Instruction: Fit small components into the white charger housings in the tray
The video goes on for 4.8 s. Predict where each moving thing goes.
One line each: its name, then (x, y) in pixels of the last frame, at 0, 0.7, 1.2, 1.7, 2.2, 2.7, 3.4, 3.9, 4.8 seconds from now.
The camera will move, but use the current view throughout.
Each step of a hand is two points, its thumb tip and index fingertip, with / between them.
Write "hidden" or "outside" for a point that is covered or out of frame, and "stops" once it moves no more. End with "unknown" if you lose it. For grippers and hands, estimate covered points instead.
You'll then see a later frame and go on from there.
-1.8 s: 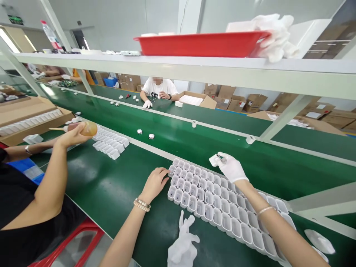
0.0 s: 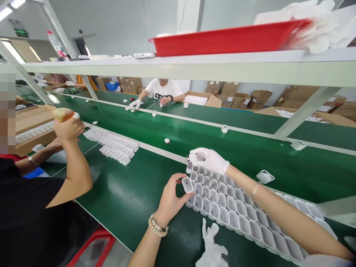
white charger housing: (187, 185) (205, 200) (207, 199) (210, 199) (210, 198) (211, 199) (212, 202) (211, 204) (214, 206)
small white and black component: (193, 158) (222, 202) (221, 202) (224, 204) (222, 206) (221, 206) (222, 208) (218, 206) (231, 202)
left hand: (192, 192)/(186, 177) (209, 216)/(209, 194) (210, 219)/(208, 196) (212, 224)/(208, 196) (213, 225)/(209, 199) (212, 225)/(210, 201) (215, 230)/(210, 201) (215, 230)/(209, 202) (215, 218)/(208, 201)
right hand: (190, 164)/(189, 157) (216, 214)/(210, 200) (216, 217)/(210, 204) (218, 218)/(212, 203) (218, 221)/(212, 208) (218, 221)/(210, 211) (217, 224)/(212, 222) (210, 225)/(209, 219) (205, 213)/(203, 216)

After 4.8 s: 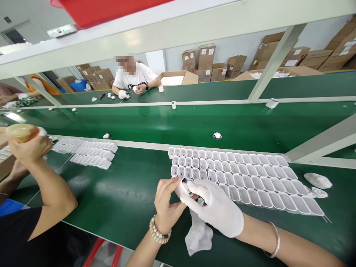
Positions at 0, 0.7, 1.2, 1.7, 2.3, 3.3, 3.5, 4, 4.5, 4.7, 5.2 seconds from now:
white charger housing: (183, 189) (268, 142) (297, 139) (297, 139) (297, 139) (297, 139) (297, 139) hidden hidden hidden hidden
white charger housing: (171, 152) (171, 153) (166, 160) (191, 179) (198, 189) (197, 191) (198, 190) (199, 191) (203, 195) (203, 196) (212, 200)
small white and black component: (217, 135) (217, 135) (240, 136) (247, 139) (213, 190) (211, 191) (210, 189) (207, 191) (205, 194) (206, 195) (213, 194)
left hand: (193, 196)/(183, 183) (167, 162)/(169, 149) (171, 165)/(165, 157) (195, 187)/(193, 169) (203, 198)/(201, 182) (204, 200)/(203, 185) (204, 200)/(202, 184) (207, 202)/(202, 184) (209, 207)/(201, 187) (209, 208)/(201, 188) (214, 214)/(204, 189)
right hand: (185, 194)/(185, 196) (238, 134)/(241, 131) (228, 138)/(229, 135) (228, 139)/(229, 138) (215, 199)/(209, 185) (214, 199)/(204, 188) (213, 198)/(203, 187) (207, 200)/(202, 182) (203, 209)/(205, 205) (203, 209)/(206, 206) (208, 196)/(207, 196)

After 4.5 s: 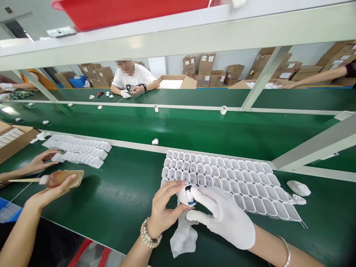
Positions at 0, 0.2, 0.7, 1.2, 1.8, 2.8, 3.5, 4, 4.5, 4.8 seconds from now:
white charger housing: (185, 196) (185, 196) (190, 198) (200, 161) (201, 144) (215, 143) (273, 149) stops
white charger housing: (165, 185) (165, 185) (165, 185) (165, 185) (160, 188) (161, 191) (161, 198) (162, 203) stops
small white and black component: (155, 141) (155, 141) (155, 141) (155, 141) (155, 141) (155, 141) (189, 173) (168, 201) stops
left hand: (194, 209)/(187, 189) (194, 210)/(187, 190) (198, 216)/(190, 191) (164, 197)/(166, 191) (159, 196)/(163, 200) (162, 196)/(163, 191) (170, 205)/(166, 192) (177, 215)/(172, 195) stops
right hand: (189, 211)/(191, 207) (189, 211)/(193, 208) (194, 198)/(194, 199) (199, 153)/(202, 163) (198, 137)/(196, 139) (207, 142)/(208, 137) (199, 178)/(197, 166) (185, 209)/(177, 196) (184, 211)/(178, 198) (184, 211)/(179, 200)

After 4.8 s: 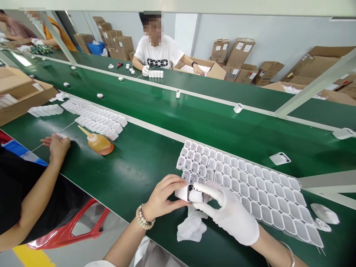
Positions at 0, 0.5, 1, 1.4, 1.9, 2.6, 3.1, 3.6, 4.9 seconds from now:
white charger housing: (182, 193) (184, 192) (197, 180) (233, 141) (251, 143) outside stops
left hand: (192, 208)/(190, 188) (192, 207)/(188, 187) (192, 205)/(185, 177) (220, 193)/(239, 195) (242, 202)/(296, 211) (258, 207)/(298, 210) (252, 209)/(293, 218) (233, 204)/(290, 216) (235, 205)/(283, 214)
right hand: (196, 204)/(191, 191) (189, 205)/(188, 197) (194, 175)/(193, 179) (225, 138)/(228, 137) (232, 144)/(229, 142) (239, 172)/(228, 164) (234, 174)/(223, 165) (235, 173)/(224, 165) (233, 175)/(219, 168)

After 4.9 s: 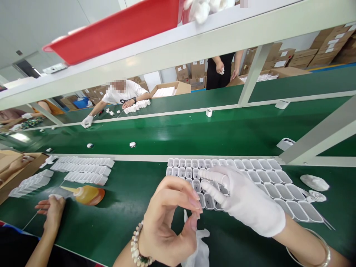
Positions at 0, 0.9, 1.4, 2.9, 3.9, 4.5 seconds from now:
white charger housing: (169, 184) (169, 184) (169, 184) (169, 184) (169, 185) (164, 191)
small white and black component: (132, 145) (132, 145) (132, 145) (132, 145) (178, 147) (163, 175)
left hand: (191, 215)/(201, 214) (199, 214)/(200, 226) (200, 214)/(197, 226) (139, 222)/(141, 242) (171, 196)/(172, 185) (170, 197)/(166, 191)
right hand: (204, 182)/(196, 178) (202, 183)/(196, 180) (203, 182)/(196, 179) (202, 176)/(197, 172) (182, 148)/(183, 145) (186, 178)/(183, 164)

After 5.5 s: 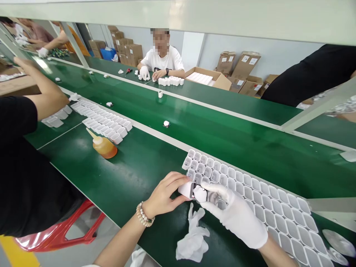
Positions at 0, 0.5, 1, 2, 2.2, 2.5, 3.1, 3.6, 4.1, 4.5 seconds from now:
white charger housing: (186, 189) (188, 193) (191, 192) (218, 151) (221, 150) (226, 152) (251, 160) stops
white charger housing: (187, 163) (187, 163) (187, 163) (187, 163) (184, 168) (180, 169) (183, 179) (187, 187) stops
small white and black component: (166, 123) (166, 123) (166, 123) (166, 123) (166, 123) (201, 141) (210, 172) (205, 196) stops
left hand: (191, 200)/(193, 182) (192, 204)/(195, 186) (194, 203)/(192, 185) (183, 176)/(188, 167) (183, 174)/(185, 175) (181, 176)/(182, 172) (186, 186)/(183, 172) (191, 196)/(194, 182) (192, 198)/(194, 183) (193, 199)/(195, 184)
right hand: (203, 203)/(198, 189) (201, 203)/(194, 192) (195, 206)/(194, 193) (216, 150)/(216, 148) (215, 146)/(217, 141) (200, 141)/(200, 138) (209, 168)/(206, 160) (205, 194)/(198, 182) (202, 195)/(196, 185) (202, 196)/(196, 191)

